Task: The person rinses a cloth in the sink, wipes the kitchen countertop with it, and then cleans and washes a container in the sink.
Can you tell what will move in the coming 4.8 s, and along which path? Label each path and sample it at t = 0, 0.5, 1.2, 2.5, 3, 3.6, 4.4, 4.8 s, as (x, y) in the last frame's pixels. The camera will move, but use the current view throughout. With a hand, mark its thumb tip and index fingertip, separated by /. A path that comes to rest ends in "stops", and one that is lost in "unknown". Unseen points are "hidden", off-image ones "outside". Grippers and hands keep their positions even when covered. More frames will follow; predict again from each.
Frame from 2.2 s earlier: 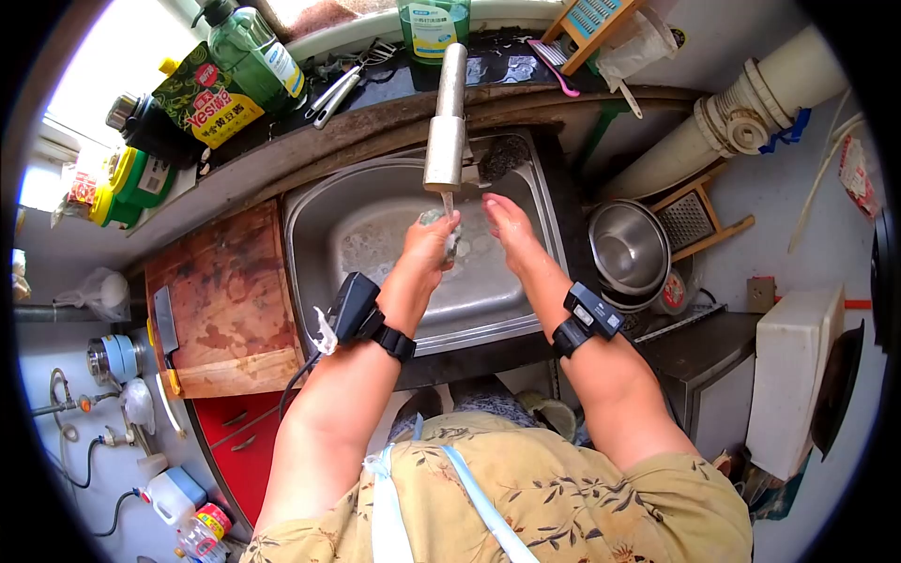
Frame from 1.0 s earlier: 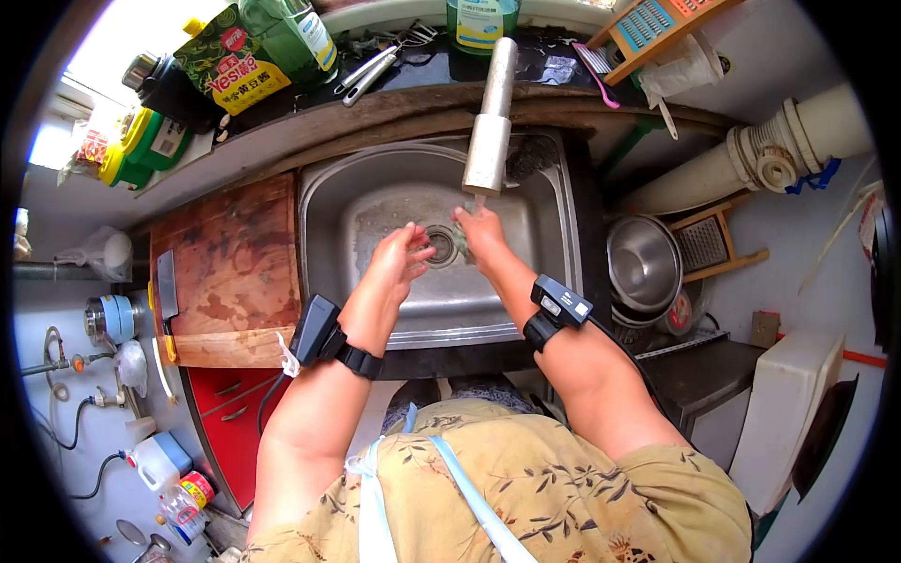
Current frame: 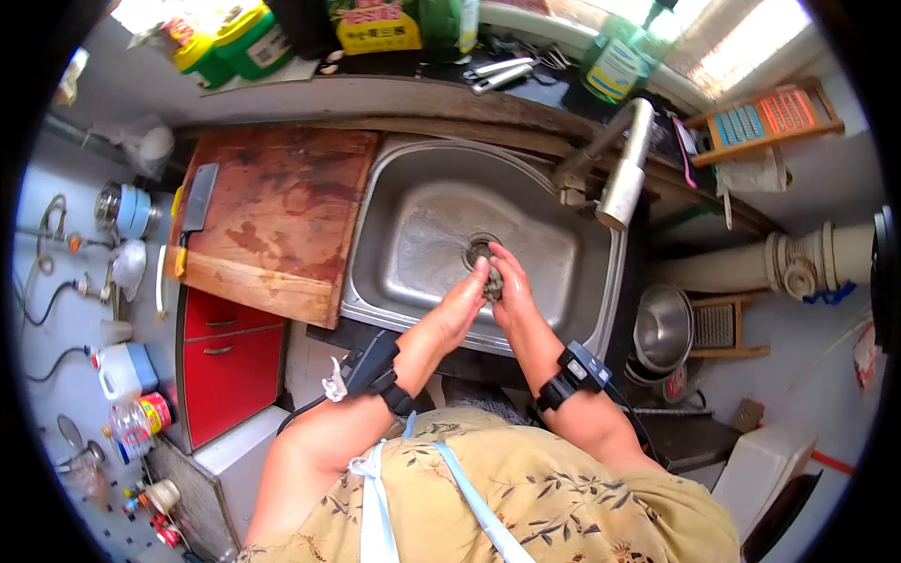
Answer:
grey-green cleaning cloth: (491, 281) (484, 288) (476, 295) (193, 529) (198, 523) (222, 555) outside outside
left hand: (480, 257)/(495, 266) (483, 261)/(475, 232) (265, 364)/(279, 350) (201, 546)/(202, 546) (220, 538)/(219, 539) outside outside outside
right hand: (503, 251)/(489, 246) (496, 219)/(491, 227) (478, 277)/(474, 269) (186, 509)/(180, 516) (201, 514)/(192, 513) (239, 559)/(227, 552) outside outside

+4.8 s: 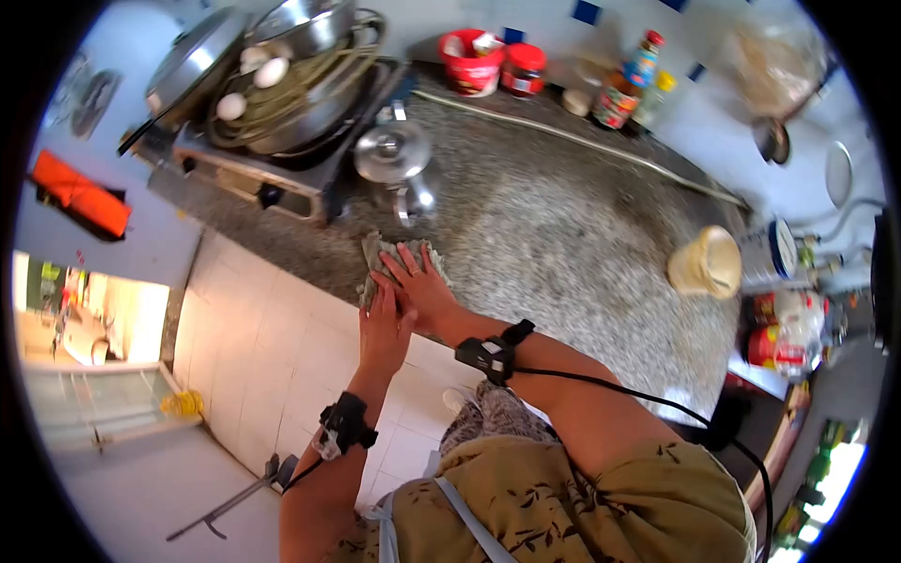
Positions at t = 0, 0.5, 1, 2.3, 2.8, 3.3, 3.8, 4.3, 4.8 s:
grey-green cleaning cloth: (394, 262) (630, 338) (734, 346) (473, 256) (653, 209) (530, 159) (466, 234) (435, 118) (398, 180)
stainless steel kettle: (398, 167) (398, 167) (398, 167) (398, 167) (398, 167) (395, 169) (374, 208) (308, 272) (292, 262)
left hand: (413, 313)/(391, 282) (589, 386)/(601, 355) (561, 315)/(567, 305) (370, 235)/(379, 218) (401, 228)/(409, 209) (377, 198)/(377, 225) (335, 242)/(336, 258) (278, 313)/(281, 320) (260, 301)/(263, 320)
right hand: (392, 308)/(377, 270) (597, 367)/(616, 336) (715, 348)/(732, 339) (442, 261)/(456, 234) (626, 216)/(648, 207) (509, 163)/(524, 144) (427, 270)/(423, 238) (404, 128)/(413, 108) (360, 221)/(357, 197)

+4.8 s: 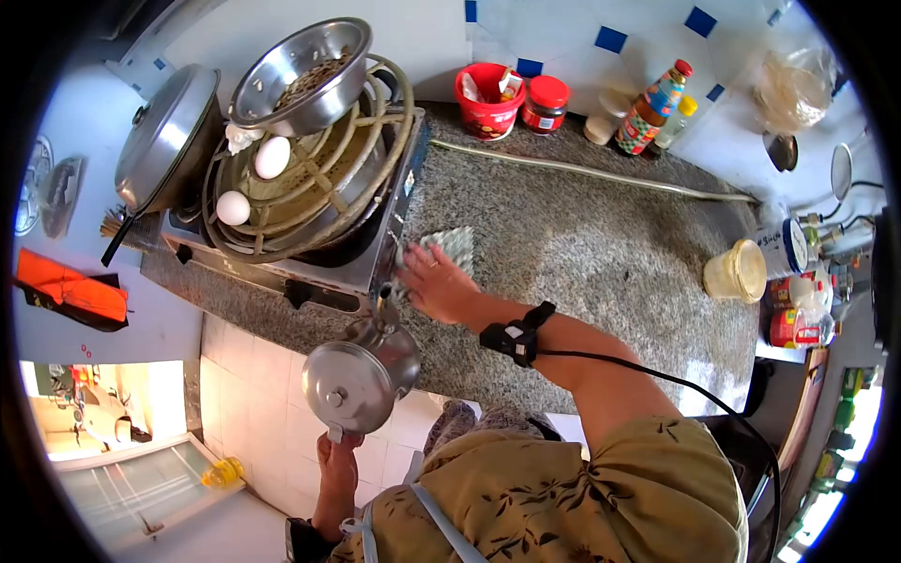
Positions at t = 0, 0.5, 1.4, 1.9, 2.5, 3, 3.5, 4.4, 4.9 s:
grey-green cleaning cloth: (442, 255) (505, 320) (498, 197) (460, 142) (536, 154) (641, 177) (561, 154) (698, 176) (675, 169)
stainless steel kettle: (360, 377) (373, 351) (413, 305) (409, 314) (441, 299) (464, 299) (459, 284) (494, 269) (496, 261)
left hand: (341, 428)/(351, 446) (347, 406)/(356, 427) (385, 352)/(392, 377) (383, 362)/(388, 384) (413, 343)/(419, 367) (436, 341)/(428, 368) (432, 326)/(435, 351) (475, 296)/(465, 324) (479, 295)/(470, 317)
right hand: (410, 305)/(399, 278) (495, 360)/(485, 331) (480, 211)/(490, 187) (438, 154)/(441, 135) (548, 171)/(548, 154) (631, 186)/(646, 172) (531, 166)/(537, 147) (689, 176)/(701, 178) (667, 180)/(670, 170)

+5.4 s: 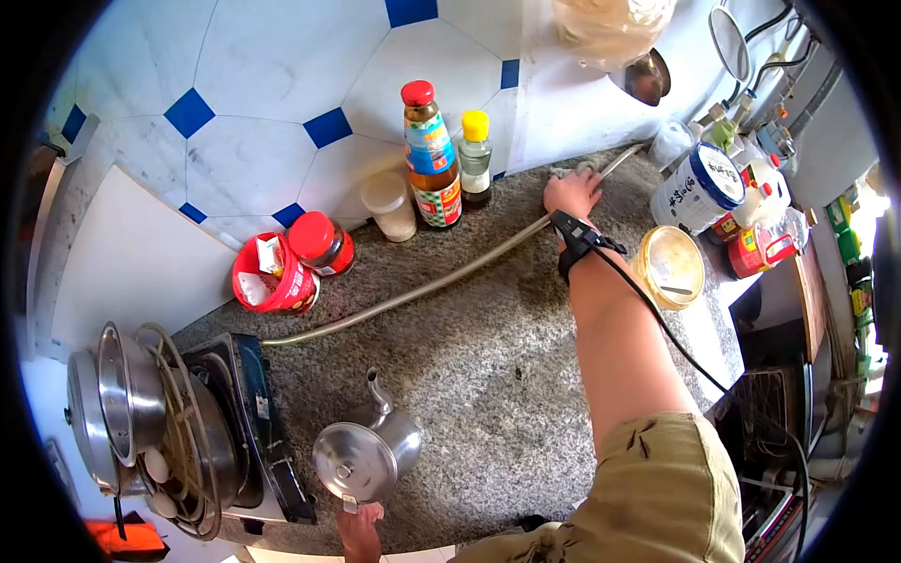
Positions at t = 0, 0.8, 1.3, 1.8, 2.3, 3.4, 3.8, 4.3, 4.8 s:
grey-green cleaning cloth: (579, 172) (590, 214) (588, 196) (498, 234) (549, 245) (426, 275) (520, 220) (597, 208) (368, 289)
stainless steel kettle: (366, 455) (365, 453) (363, 454) (363, 450) (354, 463) (349, 466) (347, 468) (344, 465) (338, 475)
left hand: (369, 505)/(370, 498) (354, 501)/(361, 518) (350, 500)/(361, 516) (353, 499)/(361, 517) (344, 508)/(354, 524) (339, 511)/(350, 528) (334, 512)/(350, 529) (340, 511)/(354, 528) (338, 520)/(352, 537)
right hand: (561, 181)/(578, 170) (575, 222)/(584, 206) (568, 206)/(585, 190) (482, 273)/(490, 249) (556, 264)/(556, 234) (446, 311)/(425, 292) (542, 244)/(532, 234) (588, 229)/(591, 218) (355, 344)/(360, 315)

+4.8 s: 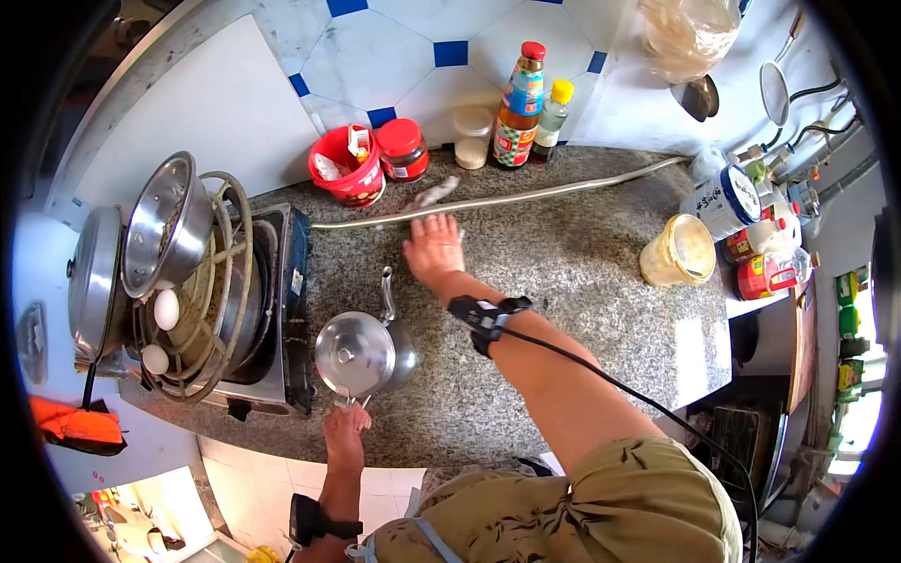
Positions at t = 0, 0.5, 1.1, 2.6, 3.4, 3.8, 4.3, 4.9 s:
grey-green cleaning cloth: (435, 197) (386, 246) (602, 243) (686, 238) (672, 176) (678, 169) (594, 184) (665, 164)
stainless steel kettle: (363, 352) (331, 361) (376, 296) stops
cream plastic container: (679, 251) (679, 251) (679, 251) (670, 242) (559, 290) (526, 293) stops
left hand: (345, 404)/(352, 427) (318, 413)/(332, 435) (351, 347)/(361, 374) (673, 253)/(653, 251) (547, 314)/(527, 295) (510, 322)/(493, 304) stops
right hand: (408, 241)/(419, 218) (402, 279)/(385, 262) (577, 279)/(591, 256) (671, 269)/(671, 249) (646, 186)/(658, 174) (658, 170)/(664, 165) (589, 218)/(581, 196) (650, 178)/(656, 166)

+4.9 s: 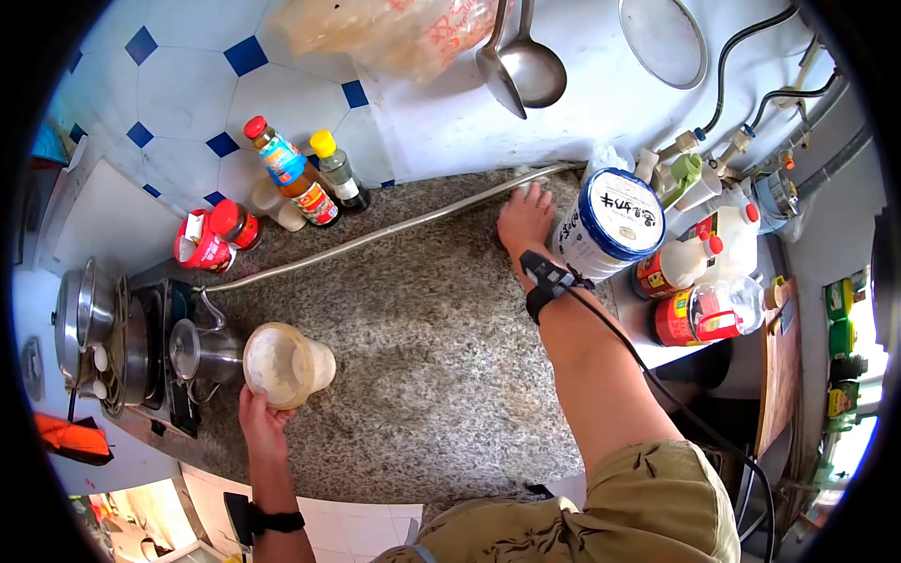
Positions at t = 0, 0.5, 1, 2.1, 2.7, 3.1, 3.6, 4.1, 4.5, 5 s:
grey-green cleaning cloth: (529, 182) (542, 186) (484, 219) (426, 194) (500, 217) (444, 223) (457, 201) (374, 241) (361, 286) (429, 243)
right hand: (505, 204)/(517, 187) (515, 199)/(539, 196) (489, 250)/(480, 222) (389, 212)/(408, 207) (499, 212)/(506, 206) (417, 256)/(432, 231) (468, 225)/(456, 192) (382, 261)/(367, 234) (366, 288)/(349, 275) (425, 271)/(422, 248)

